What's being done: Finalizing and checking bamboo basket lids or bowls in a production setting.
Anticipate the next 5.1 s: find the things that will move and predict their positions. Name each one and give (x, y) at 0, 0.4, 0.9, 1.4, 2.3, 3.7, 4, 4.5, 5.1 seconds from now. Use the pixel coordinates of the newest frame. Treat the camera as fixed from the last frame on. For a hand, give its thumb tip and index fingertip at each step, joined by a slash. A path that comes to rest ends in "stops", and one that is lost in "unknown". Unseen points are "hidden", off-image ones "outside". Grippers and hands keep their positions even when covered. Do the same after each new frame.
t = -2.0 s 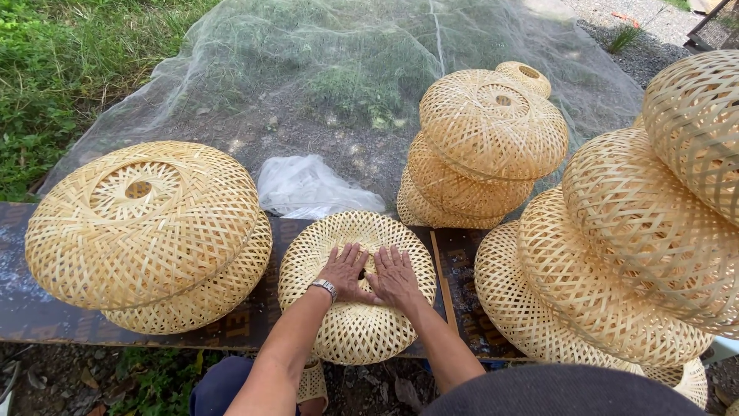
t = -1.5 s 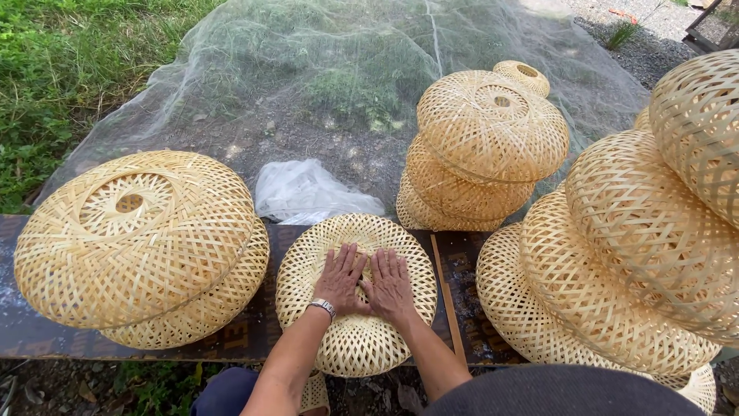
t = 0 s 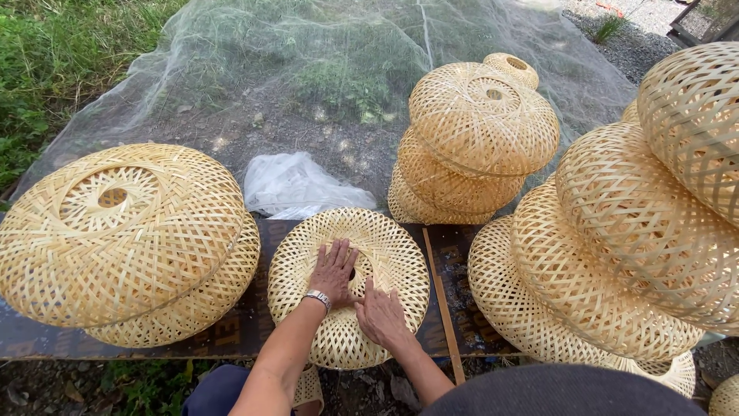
left hand: (364, 304)/(355, 248) (369, 303)/(354, 246) (360, 300)/(357, 245) (361, 304)/(356, 244) (364, 308)/(355, 245) (349, 277)/(345, 245) (358, 277)/(343, 240) (356, 308)/(347, 247) (362, 314)/(350, 246)
right hand: (359, 302)/(374, 276) (365, 316)/(375, 284) (355, 326)/(365, 294) (335, 337)/(343, 301) (306, 340)/(312, 300) (299, 263)/(301, 257) (291, 258)/(297, 259) (304, 243)/(310, 240) (325, 243)/(332, 225)

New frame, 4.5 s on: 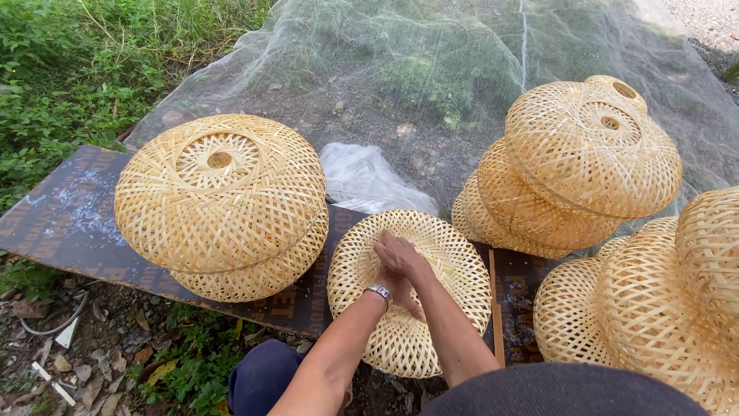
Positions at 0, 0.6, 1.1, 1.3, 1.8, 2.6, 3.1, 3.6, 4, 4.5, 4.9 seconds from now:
round woven bamboo basket: (409, 292) (412, 296) (413, 300) (413, 300) (412, 299) (417, 298) (417, 299) (416, 298) (415, 296) (419, 296) (423, 298)
left hand: (417, 323)/(417, 258) (423, 332)/(422, 258) (427, 335)/(424, 262) (427, 335)/(422, 265) (428, 336)/(425, 264) (418, 325)/(398, 252) (416, 329)/(400, 259) (417, 330)/(399, 257) (417, 327)/(399, 257) (421, 323)/(402, 254) (428, 319)/(405, 252)
right hand: (380, 246)/(384, 244) (397, 249)/(406, 233) (420, 260)/(430, 242) (421, 264)/(432, 245) (438, 283)/(454, 266) (434, 309)/(446, 287) (428, 312)/(446, 289) (424, 287)/(434, 263) (416, 286)/(430, 260) (453, 324)/(461, 298) (510, 415)/(533, 396)

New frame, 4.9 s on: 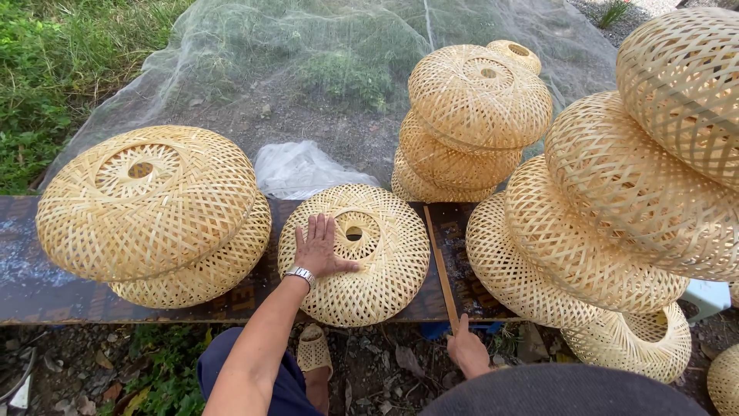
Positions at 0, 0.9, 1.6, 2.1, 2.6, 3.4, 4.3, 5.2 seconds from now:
flat bamboo measuring stick: (442, 273) (479, 276) (484, 230) (436, 212) (425, 211) (358, 195) (333, 184) (350, 197)
left hand: (360, 271)/(330, 218) (377, 334)/(381, 265) (389, 304)/(361, 235) (342, 226)/(311, 200) (346, 226)/(320, 199) (309, 230)/(279, 216) (303, 241)/(272, 231) (301, 242)/(271, 233)
right hand: (452, 336)/(469, 316) (500, 285)/(501, 283) (527, 237)/(529, 232) (485, 188)/(483, 189) (467, 189)/(466, 187) (364, 158)/(368, 160) (321, 155)/(332, 150) (348, 177)/(350, 167)

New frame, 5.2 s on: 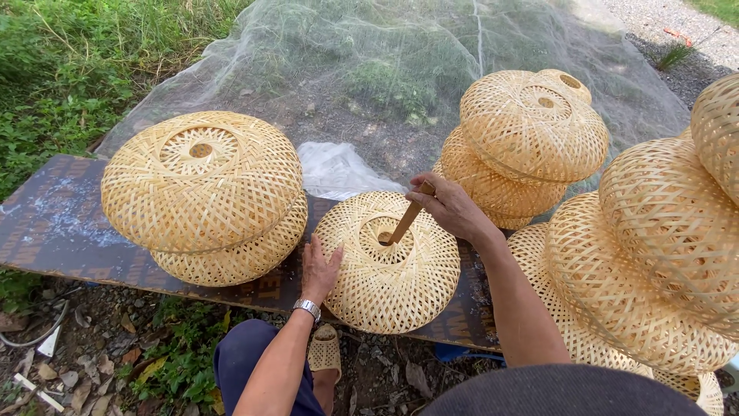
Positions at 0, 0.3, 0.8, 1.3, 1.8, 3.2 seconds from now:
flat bamboo measuring stick: (409, 215) (484, 233) (515, 278) (518, 278) (507, 295) (478, 317)
left hand: (342, 249)/(312, 234) (334, 247)/(303, 238) (436, 347)/(431, 268) (422, 338)/(443, 283) (424, 338)/(446, 285) (334, 277)/(307, 272)
right hand: (413, 196)/(415, 185) (534, 248)/(526, 230) (571, 319)/(571, 313) (571, 320)/(570, 313) (548, 332)/(546, 326) (425, 290)/(459, 280)

